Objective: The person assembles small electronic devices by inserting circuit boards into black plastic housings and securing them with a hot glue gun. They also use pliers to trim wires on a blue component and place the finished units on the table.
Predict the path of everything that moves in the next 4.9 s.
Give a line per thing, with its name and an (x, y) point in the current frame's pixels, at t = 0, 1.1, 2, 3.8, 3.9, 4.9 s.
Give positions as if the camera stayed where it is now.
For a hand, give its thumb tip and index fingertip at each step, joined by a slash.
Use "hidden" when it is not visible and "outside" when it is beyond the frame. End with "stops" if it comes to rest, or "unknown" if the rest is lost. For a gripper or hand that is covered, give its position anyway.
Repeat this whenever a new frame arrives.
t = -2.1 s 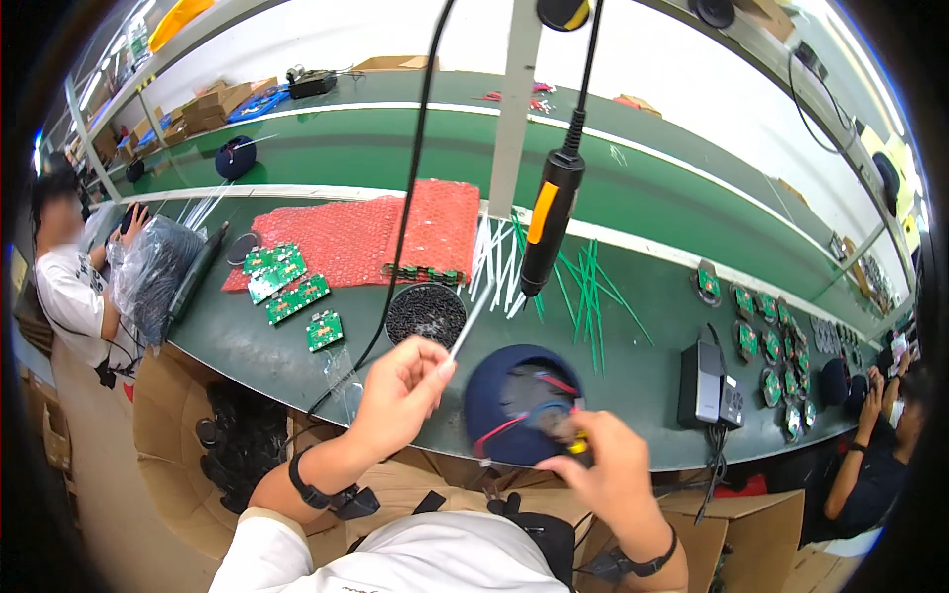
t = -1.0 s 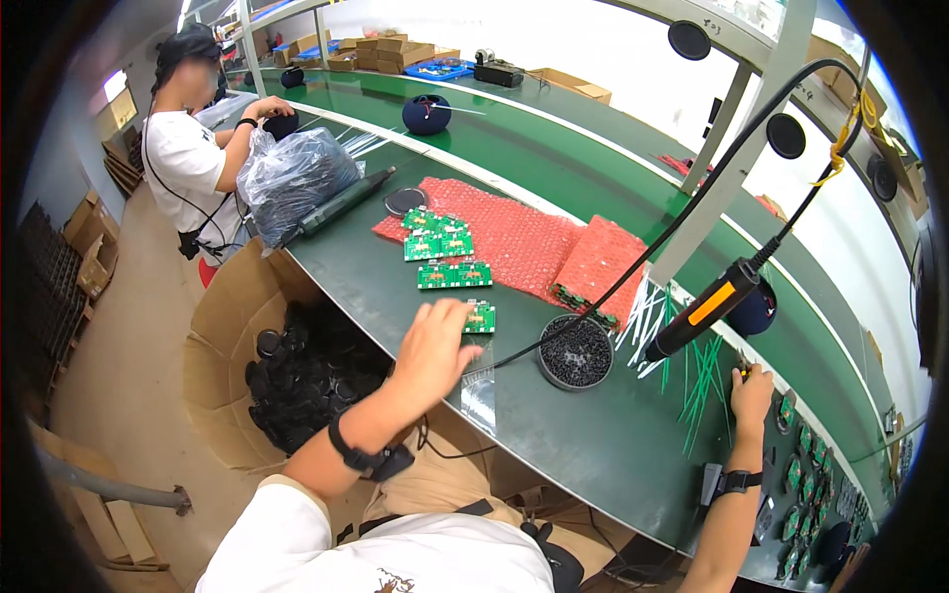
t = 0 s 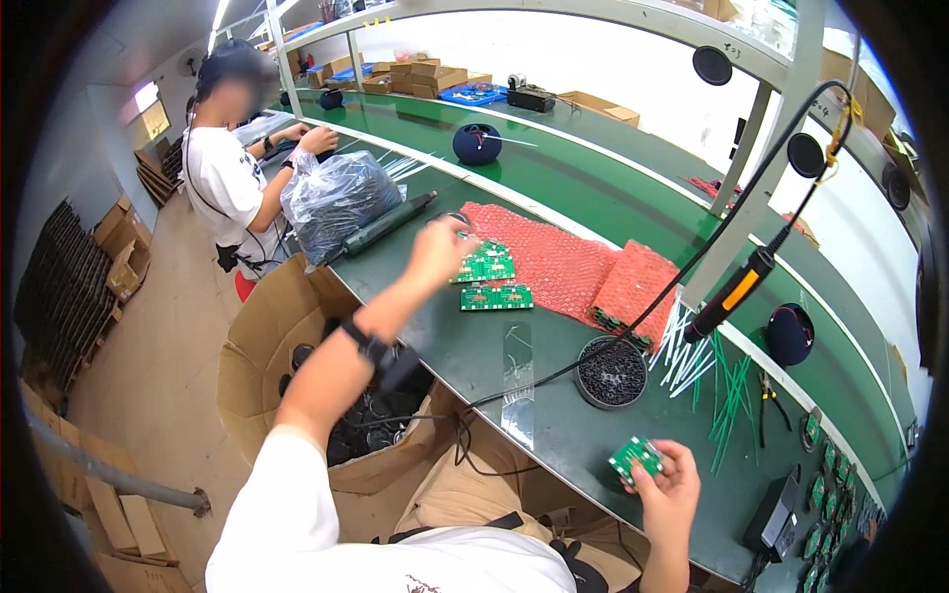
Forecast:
small green circuit board: (636, 461) (680, 498) (665, 488) hidden hidden hidden
round black plastic housing: (455, 224) (626, 485) (652, 477) (652, 490) stops
left hand: (480, 255)/(464, 236) (594, 485)/(600, 481) (633, 527)/(653, 476) (626, 498)/(647, 476) (624, 498)/(647, 476) (630, 506)/(646, 483)
right hand: (633, 469)/(651, 444) (679, 503)/(703, 482) (663, 491)/(670, 476) (642, 504)/(656, 490) stops

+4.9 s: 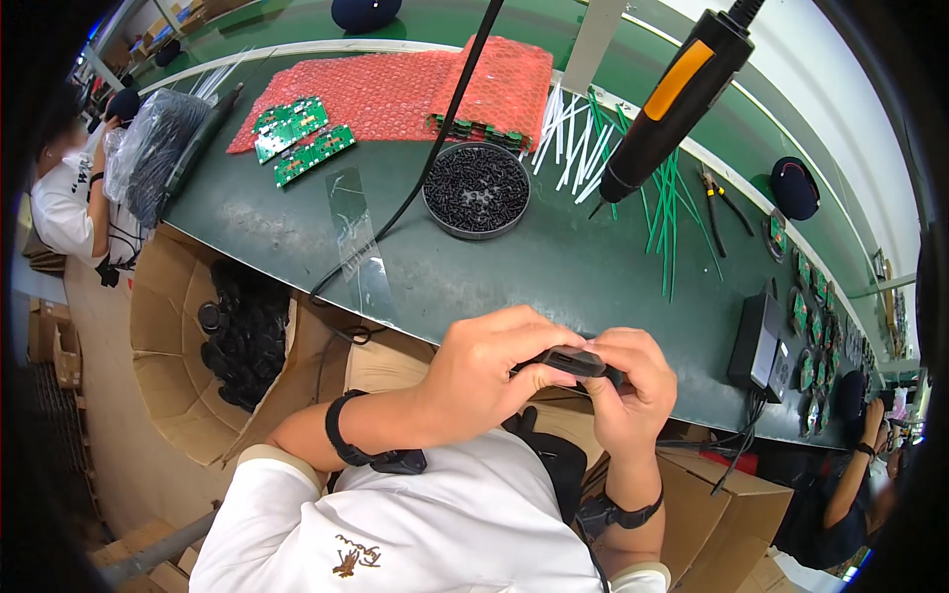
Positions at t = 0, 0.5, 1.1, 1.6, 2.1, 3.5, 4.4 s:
round black plastic housing: (575, 363) (561, 331) (561, 328) (557, 341) stops
black and orange electric screwdriver: (675, 104) (675, 104) (675, 104) (666, 90) (719, 218) (723, 267) (699, 253)
left hand: (562, 374)/(574, 339) (537, 389)/(555, 347) (539, 395)/(557, 353) (504, 196)/(494, 192) (486, 176)/(472, 175) (556, 333)/(566, 305) (552, 338)/(567, 292)
right hand: (578, 364)/(588, 351) (587, 378)/(576, 347) (569, 348)/(581, 322) (605, 139)/(623, 103) (656, 264)/(619, 157) (633, 238)/(669, 216) (601, 226)/(641, 216)

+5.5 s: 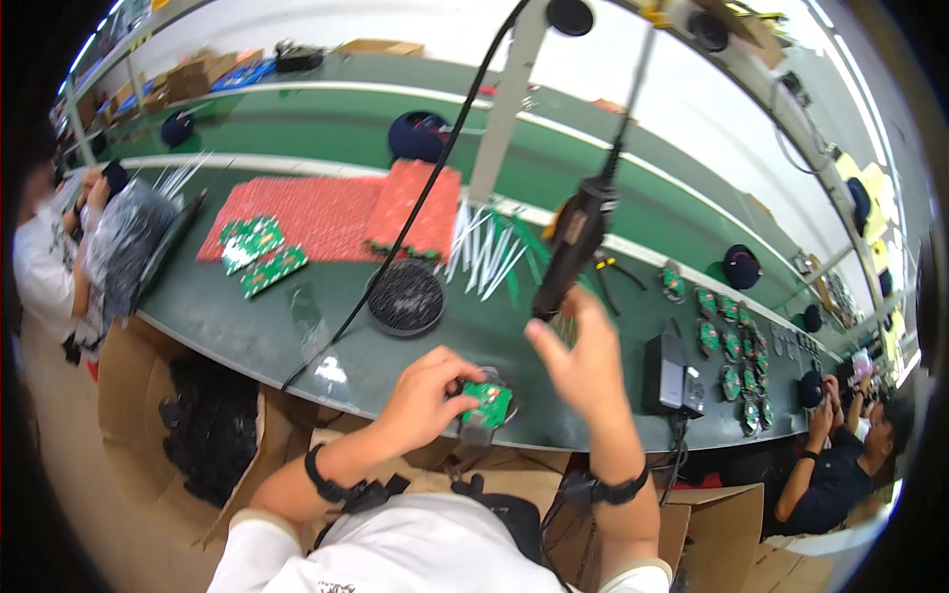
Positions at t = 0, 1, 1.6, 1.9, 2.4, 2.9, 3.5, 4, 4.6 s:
navy round speaker shell: (420, 138) (420, 138) (420, 138) (420, 138) (420, 138) (481, 141) (567, 218) (576, 258) (433, 363)
small green circuit board: (485, 403) (613, 211) (654, 258) (673, 283) stops
round black plastic housing: (485, 403) (613, 211) (655, 259) (675, 284) stops
black and orange electric screwdriver: (574, 248) (487, 179) stops
white zip tie tail: (495, 108) (495, 108) (495, 108) (495, 108) (495, 108) hidden hidden hidden (546, 363)
left hand: (471, 403)/(476, 381) (474, 404)/(479, 395) (477, 408)/(481, 403) (476, 413)/(481, 408) (478, 420)/(487, 411) (474, 409)/(478, 401) (481, 405)/(484, 399) (463, 403)/(468, 385) (481, 426)/(489, 385)
right hand: (529, 335)/(555, 299) (614, 223)/(612, 224) (660, 259)/(676, 253) (678, 295)/(698, 291) (662, 257)/(681, 240) (505, 176)/(511, 150) (594, 281)/(610, 232) (587, 320)/(620, 282) (526, 403)/(532, 384)

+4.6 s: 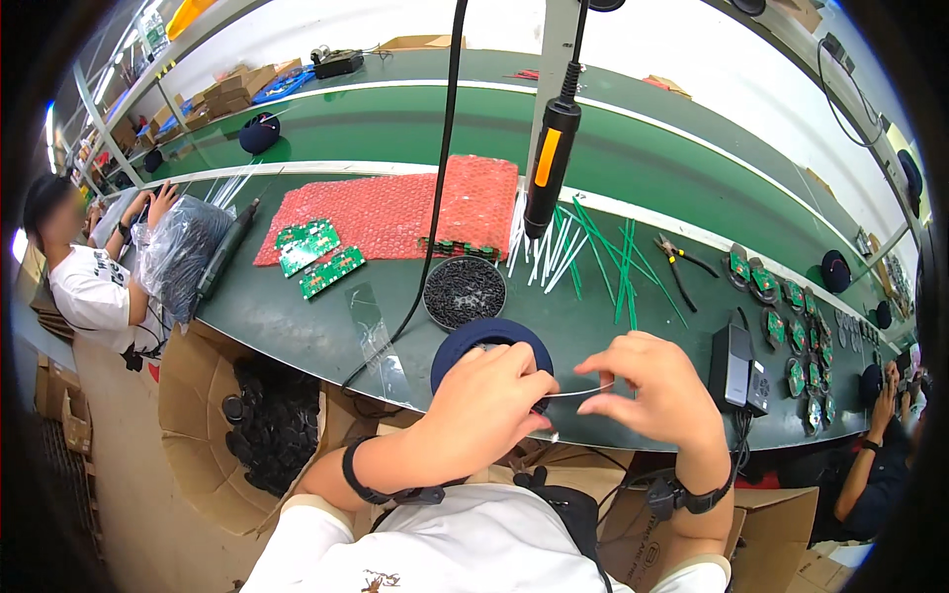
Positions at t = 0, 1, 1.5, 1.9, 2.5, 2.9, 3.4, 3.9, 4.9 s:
navy round speaker shell: (489, 363) (508, 369) (508, 358) (505, 350) (503, 347) (502, 346) (521, 369) (522, 366) (664, 177)
yellow and black cutting pliers: (676, 256) (676, 256) (690, 256) (683, 354) (585, 399) (580, 400) (645, 326) stops
white zip tie tail: (578, 391) (646, 415) (666, 422) (660, 366) (656, 356) (656, 353) (594, 309) (473, 274) hidden
left hand: (540, 425)/(550, 383) (560, 394)/(555, 382) (541, 412)/(560, 374) (548, 406)/(565, 363) (547, 406)/(564, 364) (553, 404)/(565, 365) (533, 349)/(529, 346) (444, 328)/(444, 332) (456, 387)/(465, 362)
right hand: (587, 401)/(594, 382) (667, 290)/(694, 263) (688, 267)/(697, 277) (671, 376)/(666, 345) (582, 419)/(586, 377) (575, 415)/(579, 379) (632, 351)/(659, 321) (534, 431)/(555, 393) (669, 177)/(679, 152)

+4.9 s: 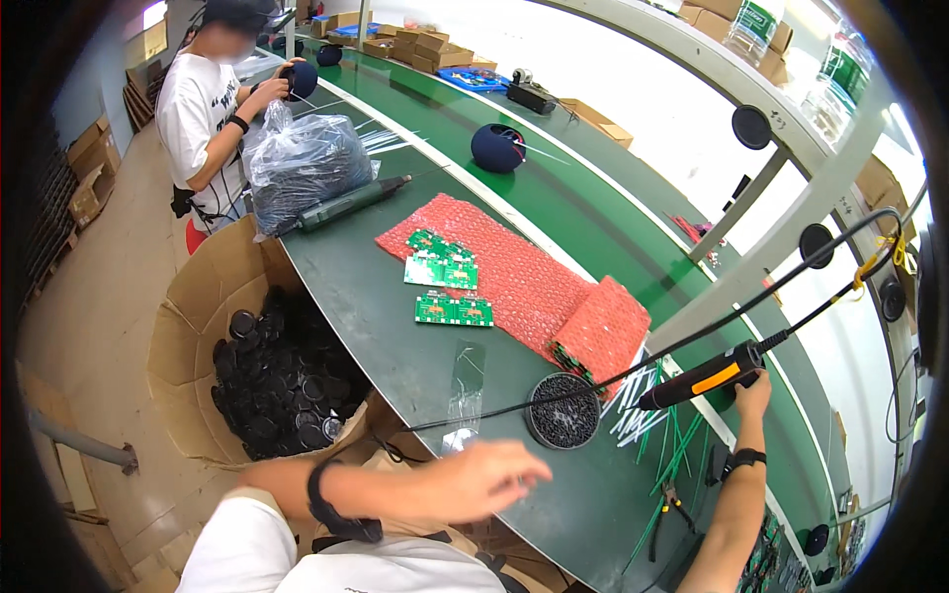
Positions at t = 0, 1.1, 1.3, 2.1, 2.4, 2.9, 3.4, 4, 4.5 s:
navy round speaker shell: (734, 381) (761, 400) stops
navy round speaker shell: (498, 148) (503, 142) (507, 138) (531, 166) (524, 479) (566, 520) (564, 520) (570, 529) (576, 525)
yellow and black cutting pliers: (670, 504) (705, 521) (721, 521) (713, 530) (712, 545) (573, 590) (588, 575) (605, 587) (583, 573)
white zip tie tail: (543, 154) hidden hidden (593, 132) (656, 499) (655, 580) outside (698, 491) hidden
left hand: (523, 491)/(543, 475) (486, 160)/(491, 146) (487, 159)/(499, 131) (529, 207)/(528, 158) (479, 542)/(528, 500) (552, 572)/(612, 548) (556, 570)/(605, 555) (625, 486)/(615, 485) (591, 435)/(610, 408)
right hand: (740, 386)/(760, 370) (698, 529)/(698, 523) (718, 542)/(719, 514) (696, 526)/(712, 518) (694, 534)/(699, 530) (546, 587)/(567, 576) (563, 572)/(589, 555) (576, 583)/(605, 564) (558, 578)/(591, 560)

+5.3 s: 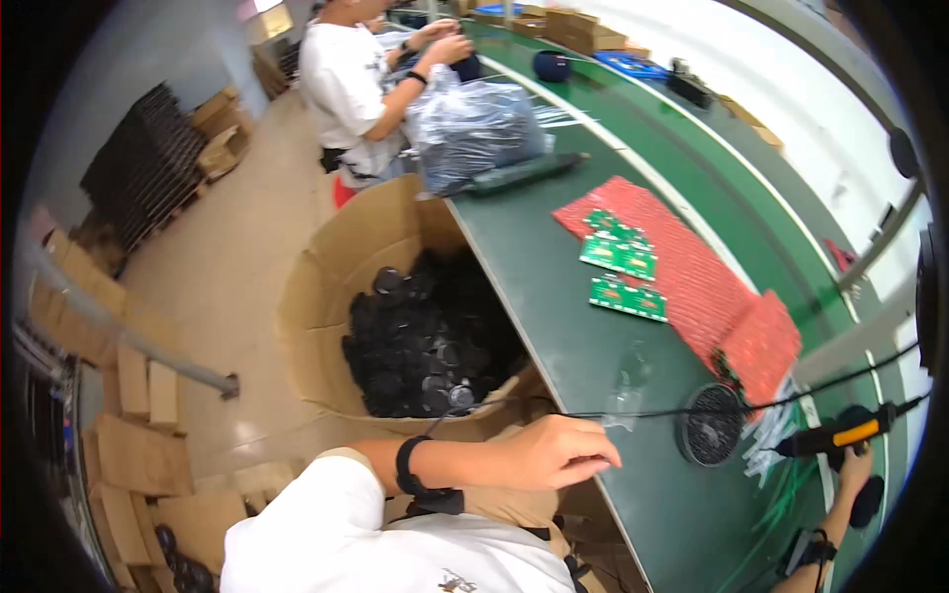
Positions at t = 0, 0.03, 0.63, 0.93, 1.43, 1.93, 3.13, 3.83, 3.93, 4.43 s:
yellow and black cutting pliers: (860, 449) (861, 446) (867, 501) (843, 545) (800, 498) (804, 500) (828, 499) (784, 497) stops
left hand: (602, 468)/(616, 464) (601, 467)/(614, 463) outside outside outside outside outside outside (633, 551)/(643, 544) (590, 300)/(598, 261)
right hand: (847, 439)/(859, 430) (845, 435)/(856, 425) (853, 493)/(865, 473) (835, 537)/(842, 524) (791, 498)/(794, 499) (792, 501)/(805, 500) (816, 493)/(825, 498) (774, 502)/(789, 496) (774, 509)/(789, 502) (775, 512)/(790, 504)

